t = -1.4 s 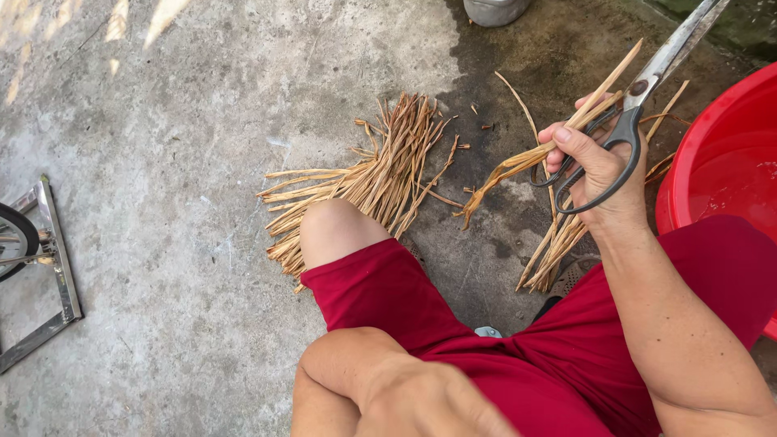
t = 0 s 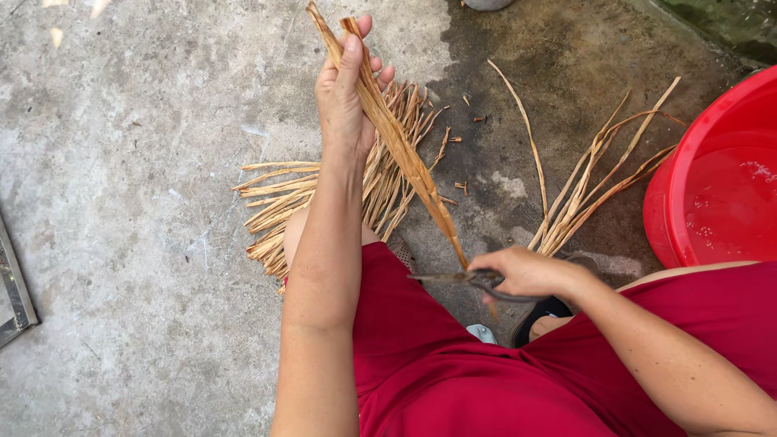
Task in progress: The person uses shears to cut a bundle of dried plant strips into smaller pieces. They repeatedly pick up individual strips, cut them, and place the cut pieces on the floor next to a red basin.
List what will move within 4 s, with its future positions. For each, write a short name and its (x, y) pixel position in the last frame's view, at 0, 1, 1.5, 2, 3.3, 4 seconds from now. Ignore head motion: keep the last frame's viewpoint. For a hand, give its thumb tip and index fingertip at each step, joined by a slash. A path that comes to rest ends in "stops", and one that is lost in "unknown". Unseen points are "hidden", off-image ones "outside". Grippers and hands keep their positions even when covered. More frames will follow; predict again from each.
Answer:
metal shears with dark handles: (471, 278) (613, 153) (534, 163) (516, 169) (551, 154) (552, 161)
small bunch of dried plant strips: (396, 141) (522, 214) (496, 187) (497, 185) (502, 189) (503, 197)
left hand: (351, 39)/(366, 24) (524, 188)/(527, 180) (486, 154)/(485, 151) (486, 152)/(482, 153) (496, 154)/(508, 152) (521, 200)/(525, 172)
right hand: (485, 303)/(477, 285) (552, 175)/(584, 140) (500, 208)/(531, 152) (484, 214)/(518, 161) (513, 176)/(534, 147) (513, 179)/(542, 149)

